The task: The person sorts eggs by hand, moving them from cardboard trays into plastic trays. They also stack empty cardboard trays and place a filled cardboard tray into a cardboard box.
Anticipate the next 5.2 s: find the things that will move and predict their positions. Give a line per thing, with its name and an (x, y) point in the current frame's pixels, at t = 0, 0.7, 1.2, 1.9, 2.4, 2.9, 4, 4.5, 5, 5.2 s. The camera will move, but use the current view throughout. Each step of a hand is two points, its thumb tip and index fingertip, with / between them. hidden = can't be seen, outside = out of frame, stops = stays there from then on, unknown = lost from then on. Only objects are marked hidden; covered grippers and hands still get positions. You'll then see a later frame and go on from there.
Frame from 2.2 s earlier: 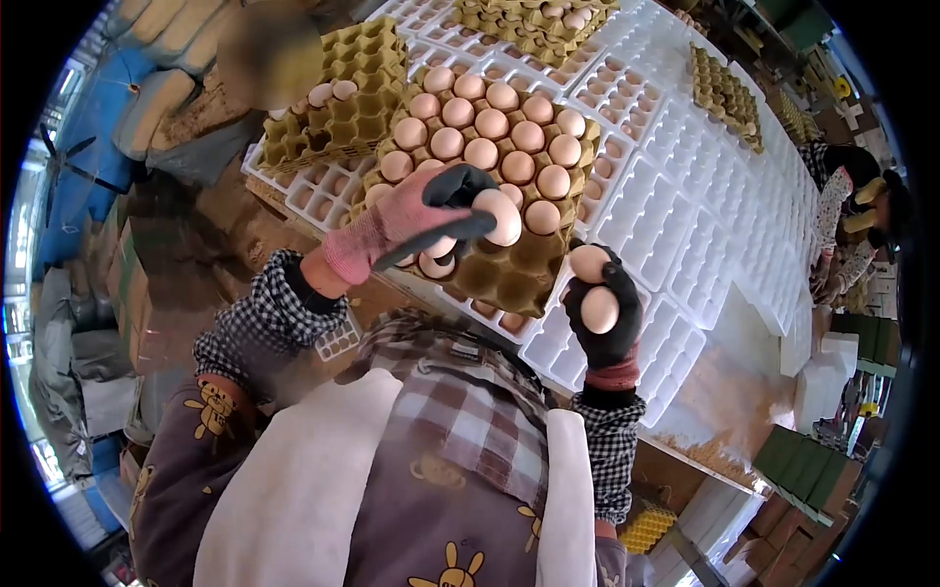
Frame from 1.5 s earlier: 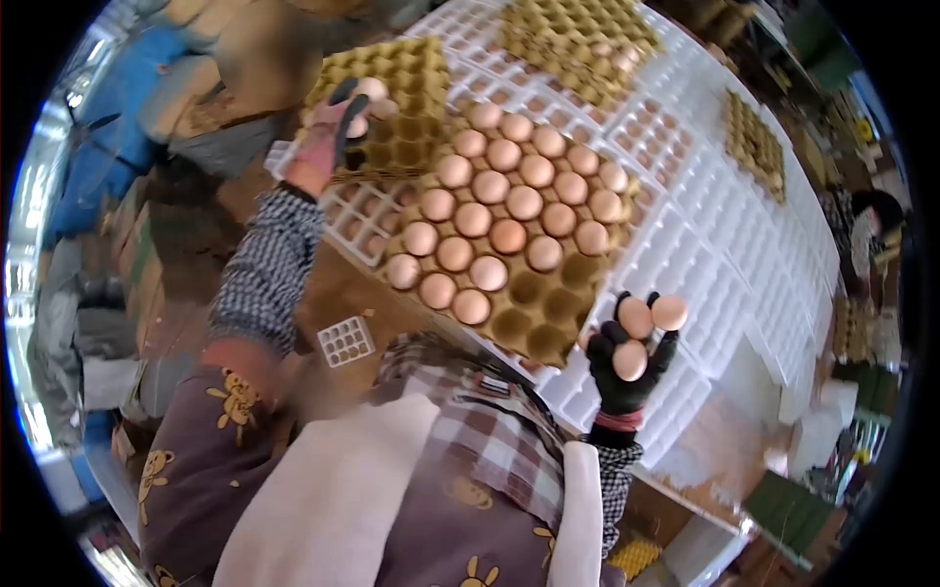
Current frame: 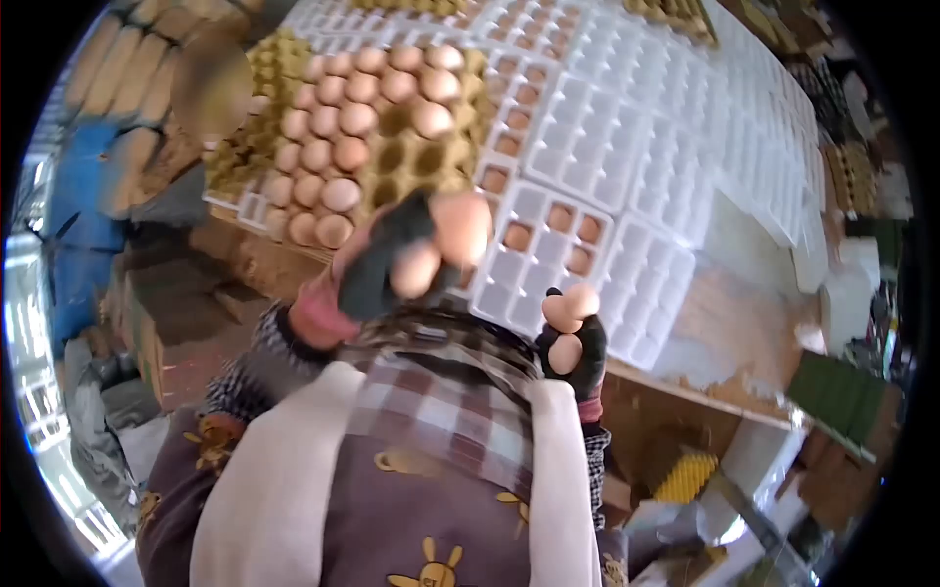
handful of brown eggs: (568, 323) (571, 296) (557, 272) hidden hidden hidden hidden hidden hidden hidden
handful of brown eggs: (444, 244) (520, 247) (507, 264) stops
handful of brown eggs: (439, 87) (439, 87) (439, 87) (440, 76) (478, 52) (451, 26) (642, 352) (609, 337) stops
handful of brown eggs: hidden hidden (382, 63) (366, 50) (352, 30) (289, 44) (598, 324) (627, 292) (608, 307) hidden
left hand: (460, 266)/(465, 215) (513, 295)/(529, 256) (401, 279)/(411, 236) (375, 99)/(388, 47) (345, 69)/(368, 42) (278, 43)/(313, 39) (581, 341)/(594, 302) (625, 276)/(634, 273) (588, 343)/(604, 306) (357, 276)/(343, 225)
right hand: (591, 315)/(570, 297) (547, 337)/(570, 310) (551, 310)/(559, 283) (441, 114)/(436, 65) (470, 28)/(462, 27) outside/(435, 0) (645, 356)/(656, 340) (661, 337)/(683, 318) (644, 327)/(671, 312) (644, 295)/(671, 276)

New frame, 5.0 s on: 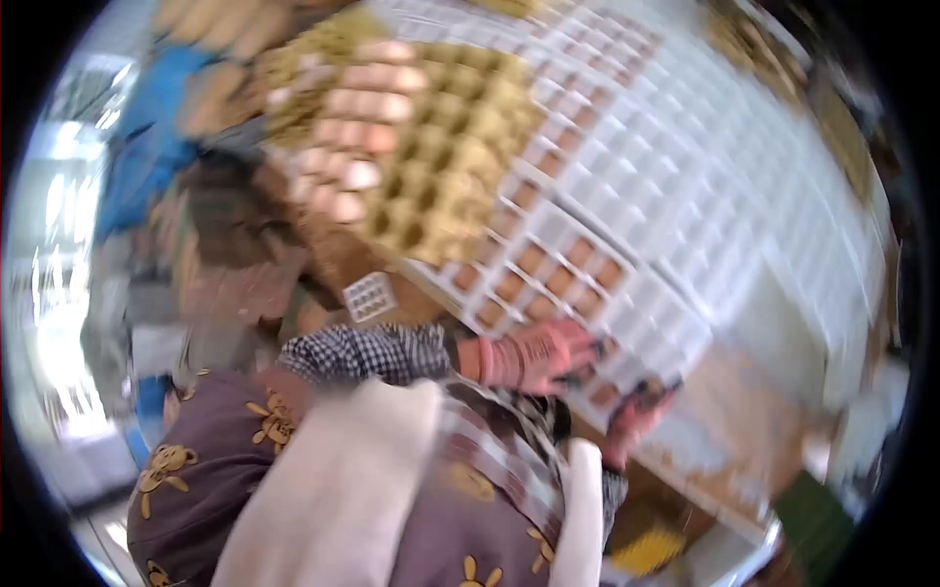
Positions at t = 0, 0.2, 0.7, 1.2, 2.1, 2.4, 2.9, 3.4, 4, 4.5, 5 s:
handful of brown eggs: hidden (337, 187) (336, 192) (357, 153) (520, 308) (627, 380) (645, 368) hidden hidden hidden hidden
handful of brown eggs: hidden (311, 172) (265, 176) (328, 115) (426, 234) (625, 344) (633, 315) hidden hidden hidden hidden
pale egg: hidden hidden hidden hidden (302, 191) (302, 191) (302, 191) (302, 191) (276, 179) (293, 107) (282, 110)
handful of brown eggs: hidden hidden hidden hidden hidden hidden hidden hidden (386, 97) (386, 97) (348, 113)
handful of brown eggs: hidden hidden hidden hidden hidden hidden hidden hidden (317, 149) (317, 149) (280, 140)
left hand: (563, 385)/(592, 353) (344, 256)/(339, 208) (285, 186)/(284, 151) (337, 142)/(345, 116) (397, 198)/(462, 199) (608, 367)/(636, 329) (636, 313)/(665, 286) (527, 377)/(548, 345) (262, 186)/(273, 173) (292, 112)/(283, 105) (258, 149)/(279, 119)
right hand: (640, 386)/(675, 380) (641, 354)/(678, 343) (340, 201)/(349, 169) (345, 149)/(364, 122) (523, 319)/(535, 288) (613, 385)/(645, 375) (686, 344)/(711, 334) (652, 348)/(673, 337) (425, 185)/(428, 145) (380, 150)/(378, 92) (321, 113)/(335, 85)

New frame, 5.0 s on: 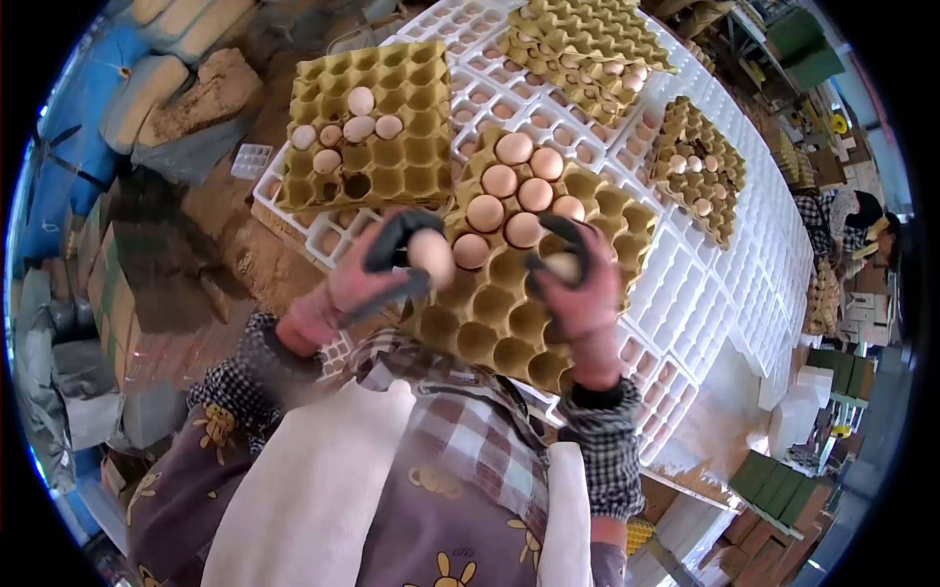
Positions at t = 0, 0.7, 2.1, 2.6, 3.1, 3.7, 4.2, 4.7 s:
handful of brown eggs: (561, 264) (591, 207) (701, 390) (693, 362) hidden hidden hidden hidden
handful of brown eggs: (432, 258) (493, 195) (697, 355) (683, 328) hidden hidden hidden hidden
pale egg: hidden hidden hidden hidden (526, 193) (456, 157) (446, 158) (387, 114)
brown egg: hidden hidden hidden hidden (524, 154) (490, 154) (477, 139) (398, 110)
handful of brown eggs: hidden hidden hidden hidden (548, 166) (582, 158) (548, 146) (610, 258)
left hand: (420, 278)/(434, 227) (464, 236)/(497, 198) (695, 370)/(707, 350) (684, 335)/(700, 316) (506, 215)/(532, 166) (490, 177)/(484, 128) (481, 164)/(476, 109) (403, 127)/(383, 97)
right hand: (537, 258)/(550, 223) (584, 223)/(607, 189) (700, 378)/(719, 370) (691, 364)/(706, 354) (694, 341)/(708, 325) (595, 151)/(587, 131) (529, 159)/(549, 125) (605, 280)/(622, 229)

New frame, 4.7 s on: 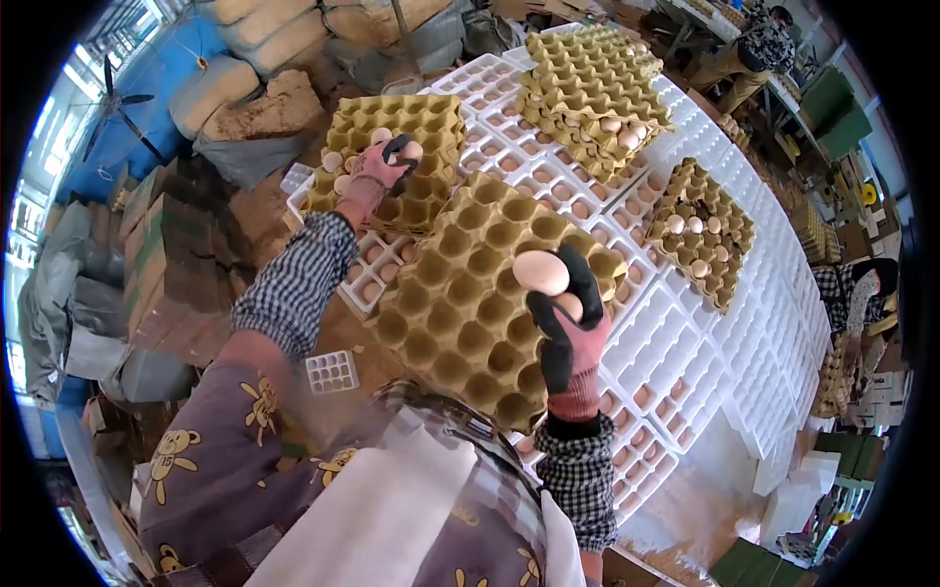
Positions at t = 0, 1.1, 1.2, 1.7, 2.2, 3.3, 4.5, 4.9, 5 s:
yellow cardboard egg tray: (485, 293) (485, 293) (485, 293) (485, 293) (497, 297) (584, 115) hidden hidden hidden
brown egg: (411, 151) (619, 375) (643, 375) hidden hidden hidden hidden hidden hidden
handful of brown eggs: (548, 283) (645, 414) (645, 394) (635, 367) (644, 365) (617, 367) hidden hidden hidden
handful of brown eggs: hidden hidden hidden hidden hidden (498, 366) (528, 295) (513, 306) (520, 316)
handful of brown eggs: hidden hidden hidden hidden hidden (527, 384) (599, 346) (594, 391) (589, 396)
left hand: (411, 165)/(399, 138) (623, 384)/(640, 348) (641, 388)/(655, 356) (587, 401)/(618, 351) (430, 386)/(456, 341) (594, 116)/(609, 85) (524, 329)/(550, 310) (541, 311)/(551, 316) (542, 313)/(553, 321)
right hand: (532, 298)/(562, 256) (641, 416)/(656, 403) (636, 397)/(656, 382) (647, 366)/(660, 344) (622, 373)/(650, 357) (597, 369)/(617, 352) (597, 367)/(611, 340) (634, 407)/(620, 376) (629, 410)/(614, 383)

